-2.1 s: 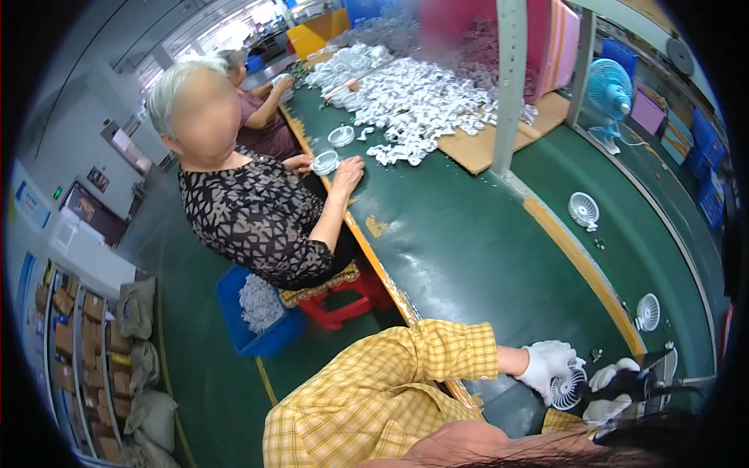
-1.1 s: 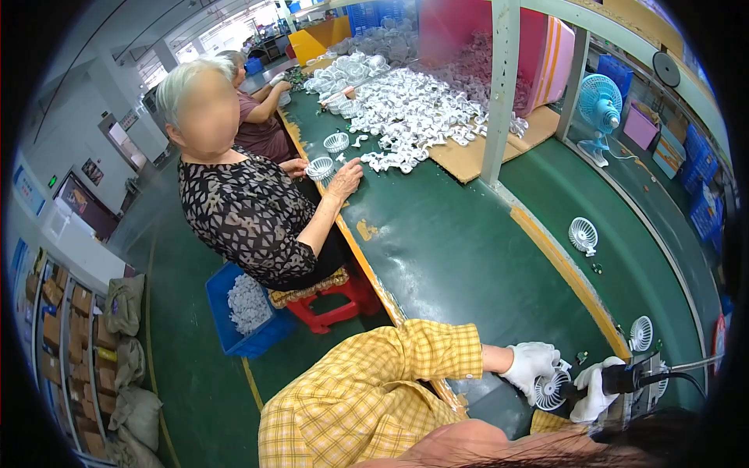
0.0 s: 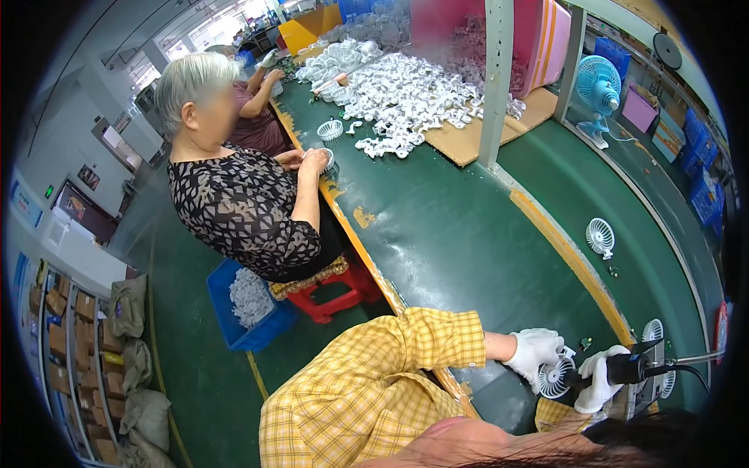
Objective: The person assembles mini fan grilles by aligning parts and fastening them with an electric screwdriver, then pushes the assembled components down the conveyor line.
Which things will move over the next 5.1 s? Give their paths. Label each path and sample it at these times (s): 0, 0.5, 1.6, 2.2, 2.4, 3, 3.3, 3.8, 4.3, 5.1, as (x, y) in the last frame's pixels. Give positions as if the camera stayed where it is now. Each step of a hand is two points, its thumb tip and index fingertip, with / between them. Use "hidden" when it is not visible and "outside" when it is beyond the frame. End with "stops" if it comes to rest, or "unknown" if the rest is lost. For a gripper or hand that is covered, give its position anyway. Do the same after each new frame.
black electric screwdriver: (620, 370) (623, 371) (619, 371) (620, 379) (622, 379) (643, 421) (626, 409) (586, 369) (621, 415) (622, 389)
white mini fan grille: (556, 376) (555, 376) (553, 373) (556, 374) (555, 375) (552, 375) (550, 376) (549, 371) (580, 311) (584, 223)
left hand: (531, 390)/(544, 369) (533, 390)/(546, 369) (532, 390)/(544, 368) (532, 389)/(544, 367) (532, 391)/(544, 367) (524, 385)/(536, 365) (524, 388)/(532, 369) (533, 384)/(542, 365) (553, 330)/(559, 306) (547, 362)/(555, 356)
right hand: (598, 356)/(612, 351) (599, 356)/(612, 351) (593, 356)/(608, 351) (596, 359)/(610, 353) (598, 360)/(610, 353) (638, 383)/(650, 384) (616, 380)/(628, 381) (575, 348)/(590, 347) (607, 389)/(625, 376) (569, 365)/(572, 355)

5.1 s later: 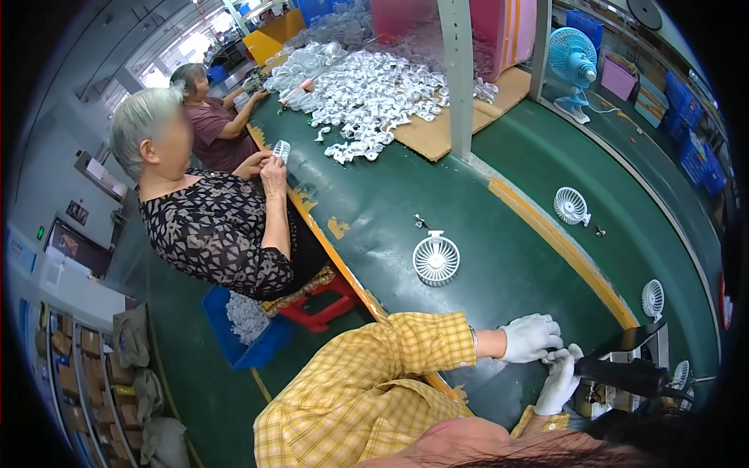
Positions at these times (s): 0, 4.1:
left hand: (545, 354)/(552, 348) (551, 340)/(542, 339)

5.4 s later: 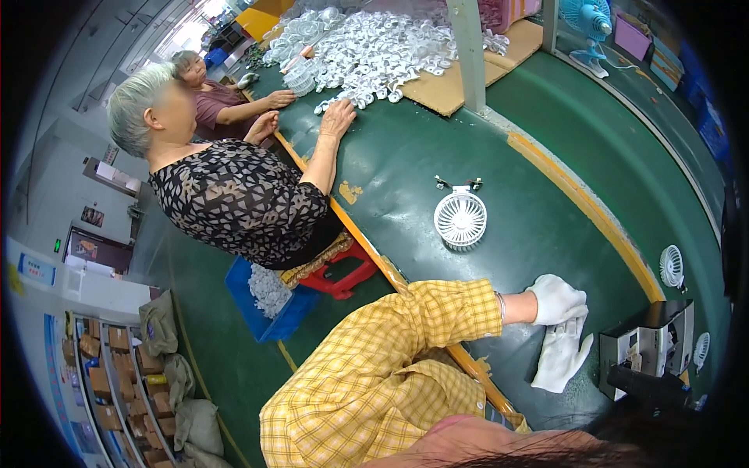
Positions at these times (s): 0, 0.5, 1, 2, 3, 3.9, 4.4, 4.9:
black electric screwdriver: (650, 387) (650, 387) (650, 387) (650, 387) (650, 387) (670, 400) (661, 386) (641, 367)
white mini fan grille: (461, 229) (461, 229) (461, 229) (461, 229) (461, 229) (565, 347) (565, 352) (566, 353)
white mini fan grille: (460, 218) (460, 218) (460, 218) (460, 218) (460, 218) (570, 348) (571, 353) (573, 355)
left hand: (579, 313)/(572, 312) (583, 298)/(590, 276) (557, 376)/(564, 358) (541, 377)/(541, 383) (443, 229)/(446, 201) (536, 366)/(554, 339) (540, 370)/(542, 357) (542, 371)/(542, 356)

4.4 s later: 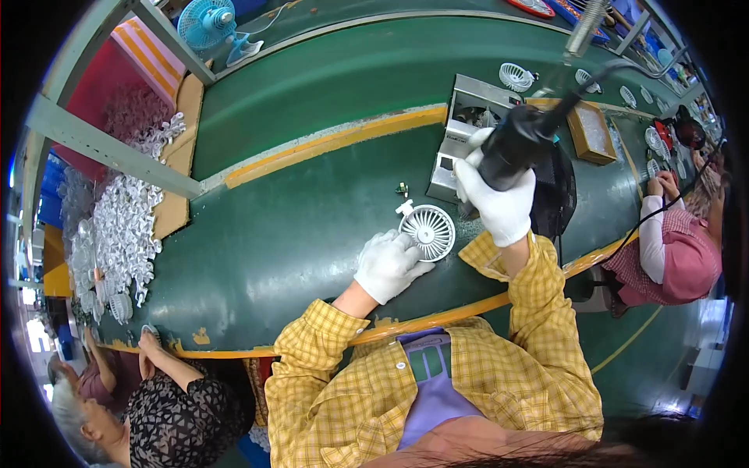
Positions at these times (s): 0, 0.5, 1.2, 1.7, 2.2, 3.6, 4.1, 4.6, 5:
black electric screwdriver: (511, 149) (475, 168) (535, 141) (454, 196) (545, 184) (542, 164) (501, 191) (462, 218) (563, 174)
white mini fan grille: (426, 236) (427, 236) (430, 236) (428, 237) (426, 238) (426, 230) (426, 230) (423, 233) (373, 85)
white mini fan grille: (426, 233) (427, 233) (430, 232) (420, 235) (406, 204) (317, 133) stops
left hand: (428, 268)/(416, 261) (430, 267)/(415, 262) (428, 268)/(418, 256) (431, 267)/(418, 256) (410, 243)/(403, 231) (427, 266)/(415, 258) (428, 263)/(416, 257) (432, 264)/(416, 255) (389, 215)/(381, 185)
right hand: (460, 167)/(472, 144) (426, 190)/(440, 164) (477, 141)/(494, 127) (406, 213)/(415, 187) (486, 174)/(497, 155) (472, 160)/(496, 139) (437, 205)/(455, 176) (415, 234)/(421, 209) (514, 164)/(534, 130)

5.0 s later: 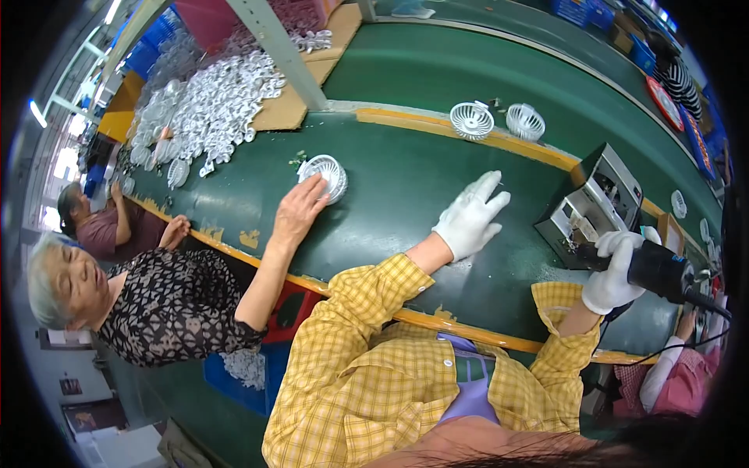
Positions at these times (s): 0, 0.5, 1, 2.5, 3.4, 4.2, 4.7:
black electric screwdriver: (650, 268) (616, 257) (650, 235) (587, 213) (581, 210) stops
white mini fan grille: (470, 121) (461, 105) (537, 104) stops
white mini fan grille: (329, 187) (329, 187) (334, 185) (520, 258) (527, 254) (518, 253) (516, 254)
white mini fan grille: (324, 178) (324, 178) (325, 178) (523, 255) (525, 251) stops
left hand: (495, 225)/(505, 197) (470, 161)/(462, 131) (336, 208)/(327, 200) (503, 283)/(498, 270) (515, 280)/(516, 259) (504, 281)/(506, 263) (505, 283)/(502, 266)
right hand: (624, 240)/(646, 223) (646, 283)/(607, 213) (663, 265)/(634, 199) (596, 240)/(553, 199) (610, 227)/(560, 190) (616, 229)/(548, 193) (613, 241)/(549, 209)

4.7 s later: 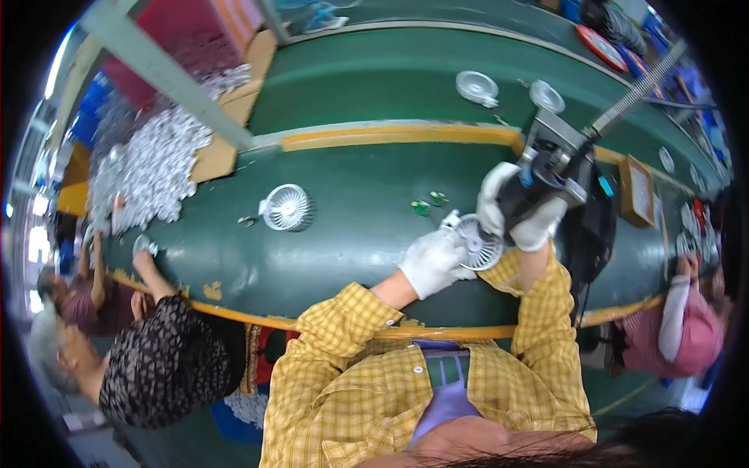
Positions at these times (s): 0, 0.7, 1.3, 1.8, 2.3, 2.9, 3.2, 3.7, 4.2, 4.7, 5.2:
black electric screwdriver: (529, 190) (532, 192) (598, 196) (523, 211) (569, 228) (561, 206) (526, 206) (600, 193) (523, 229) (549, 227) (613, 219)
white mini fan grille: (476, 245) (489, 242) (480, 243) (477, 248) (479, 250) (475, 246) (476, 248) (476, 244) (475, 249) (454, 222) (330, 106)
white mini fan grille: (476, 241) (488, 238) (481, 240) (479, 244) (473, 232) (427, 124) stops
left hand: (471, 277)/(464, 260) (482, 274)/(470, 257) (473, 273)/(462, 262) (471, 273)/(466, 262) (463, 262)/(460, 252) (463, 276)/(456, 264) (463, 278)/(455, 265) (465, 277)/(455, 265) (467, 277)/(458, 265) (448, 249)/(442, 233) (299, 218)/(274, 199)
right hand: (571, 214)/(494, 195) (575, 207)/(512, 180) (619, 228)/(568, 172) (546, 215)/(484, 199) (604, 274)/(525, 197) (589, 235)/(523, 184) (541, 235)/(490, 197) (617, 230)/(571, 167) (536, 266)/(488, 207) (574, 255)/(509, 205) (636, 262)/(593, 179)

